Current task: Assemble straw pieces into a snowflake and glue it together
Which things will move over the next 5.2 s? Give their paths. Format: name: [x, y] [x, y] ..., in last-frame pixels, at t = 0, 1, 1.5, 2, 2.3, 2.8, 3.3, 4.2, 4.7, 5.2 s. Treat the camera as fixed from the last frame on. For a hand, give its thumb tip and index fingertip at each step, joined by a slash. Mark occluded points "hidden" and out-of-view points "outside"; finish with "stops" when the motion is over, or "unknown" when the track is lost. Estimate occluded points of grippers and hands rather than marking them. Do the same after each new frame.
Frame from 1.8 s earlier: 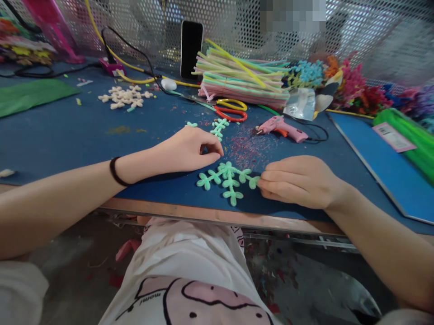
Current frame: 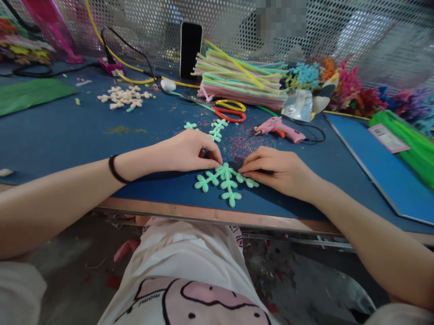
pink hot glue gun: [276, 127] [276, 127] [276, 127] [276, 127] [276, 127] [276, 127] [276, 127] [271, 114] [268, 105] [251, 128]
mint green snowflake assembly: [223, 179] [222, 180] [224, 179] [224, 180] [224, 180] [224, 182] [220, 181] [214, 176] stops
mint green snowflake branch: [243, 179] [242, 183] [242, 183] [242, 183] [242, 183] [243, 186] [240, 185] [233, 185] stops
left hand: [219, 165]/[220, 167] [217, 165]/[219, 169] [215, 164]/[218, 168] [215, 167]/[215, 170] [208, 160]/[208, 162] [205, 143]/[206, 144] [203, 142]/[204, 143] [205, 150]/[206, 152] [207, 157]/[209, 159] [206, 162]/[214, 168]
right hand: [248, 174]/[238, 177] [252, 171]/[234, 173] [250, 176]/[242, 175] [243, 163]/[237, 163] [233, 169]/[221, 163] [231, 169]/[223, 171] [231, 168]/[224, 171] unknown

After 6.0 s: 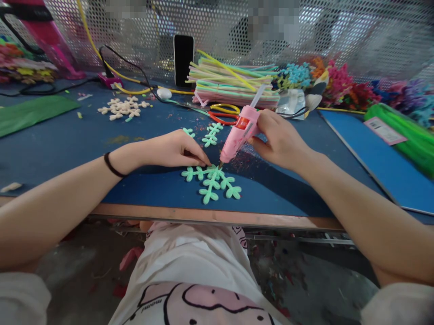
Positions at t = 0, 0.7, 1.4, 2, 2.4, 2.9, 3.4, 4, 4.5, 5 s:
pink hot glue gun: [241, 132] [242, 131] [244, 133] [250, 132] [253, 126] [261, 124] stops
mint green snowflake branch: [189, 133] [189, 133] [189, 133] [189, 133] [189, 133] [189, 137] [226, 156] [236, 152] [237, 169] [236, 170]
left hand: [200, 164]/[211, 170] [200, 165]/[211, 170] [198, 163]/[212, 170] [197, 165]/[212, 172] [184, 123]/[190, 125] [185, 134]/[189, 137] [226, 159]/[221, 163] [222, 149]/[216, 145] [210, 144]/[210, 143] [209, 160]/[211, 160]
right hand: [247, 138]/[254, 137] [250, 137]/[255, 137] [247, 142]/[253, 136] [251, 141]/[251, 129] [259, 136]/[261, 130] [268, 114]/[264, 106] [227, 152]/[221, 143] [235, 157]/[233, 156] [232, 169]/[230, 162] [231, 168]/[230, 167]

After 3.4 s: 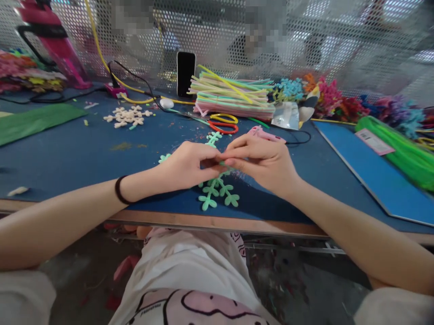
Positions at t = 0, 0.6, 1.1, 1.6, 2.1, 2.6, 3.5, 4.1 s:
mint green snowflake branch: [223, 165] [233, 161] [234, 177] [233, 178] [232, 180] stops
left hand: [224, 167]/[219, 170] [220, 158]/[215, 153] [209, 153]/[209, 151] [208, 167]/[210, 167] [211, 170]/[210, 172] [210, 175]/[210, 177] [210, 174]/[210, 176] [209, 163]/[211, 164]
right hand: [225, 161]/[219, 152] [232, 166]/[230, 164] [229, 176]/[228, 170] [228, 175]/[228, 174] [227, 177]/[225, 176] [225, 179]/[226, 176] [226, 173]/[227, 172] [234, 186]/[230, 181]

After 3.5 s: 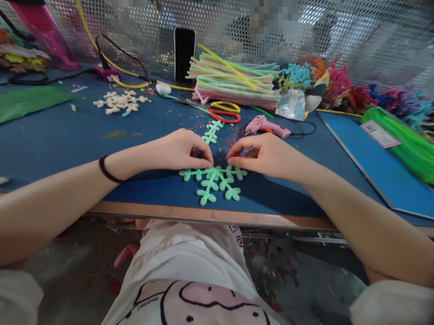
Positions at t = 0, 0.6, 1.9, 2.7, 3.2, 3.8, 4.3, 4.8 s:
pink hot glue gun: [264, 125] [264, 125] [258, 124] [240, 124] [233, 130] stops
left hand: [210, 165]/[211, 167] [210, 154]/[212, 154] [204, 134]/[188, 142] [192, 108]/[172, 115] [195, 110]/[174, 117] stops
right hand: [229, 165]/[229, 163] [236, 178]/[232, 173] [269, 126]/[268, 125] [241, 136]/[244, 121] [239, 140]/[234, 124] [241, 139]/[235, 122] [241, 138]/[235, 123] [237, 141]/[236, 126]

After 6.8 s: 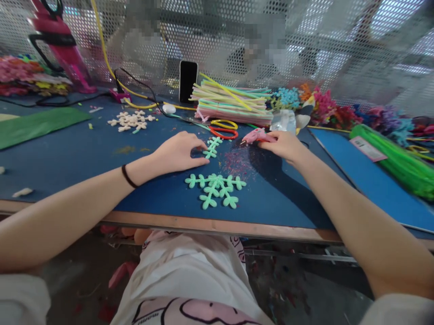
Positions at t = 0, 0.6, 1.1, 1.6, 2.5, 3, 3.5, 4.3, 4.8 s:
mint green snowflake branch: [211, 151] [213, 147] [222, 149] [222, 159] [220, 165] [219, 168] [219, 169] stops
left hand: [207, 159]/[204, 153] [205, 147]/[200, 149] [223, 144]/[219, 149] [222, 159]/[215, 164] [217, 164]/[208, 170] [216, 166]/[208, 172] [212, 174]/[207, 174] [209, 178]/[211, 179] [206, 164]/[209, 167]
right hand: [257, 144]/[261, 143] [229, 150]/[221, 144] [219, 145]/[225, 148] [217, 155]/[216, 145] [217, 162]/[214, 154] [216, 165]/[215, 157] [216, 167]/[215, 160] [218, 169]/[218, 167] [215, 150]/[222, 169]

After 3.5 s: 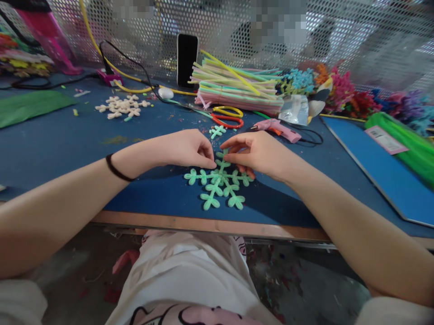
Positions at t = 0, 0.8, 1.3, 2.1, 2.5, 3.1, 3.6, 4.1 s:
pink hot glue gun: [275, 127] [275, 127] [275, 127] [277, 111] [245, 132] stops
left hand: [215, 168]/[209, 168] [211, 173]/[213, 174] [208, 157]/[211, 160] [191, 119]/[194, 120] [189, 122]/[194, 121] [191, 124]/[195, 124] stops
right hand: [219, 161]/[218, 152] [221, 162]/[221, 160] [219, 141]/[227, 162] [275, 126]/[284, 124] [246, 142]/[241, 129] [249, 140]/[243, 134] [252, 138]/[244, 133] [253, 136]/[242, 133]

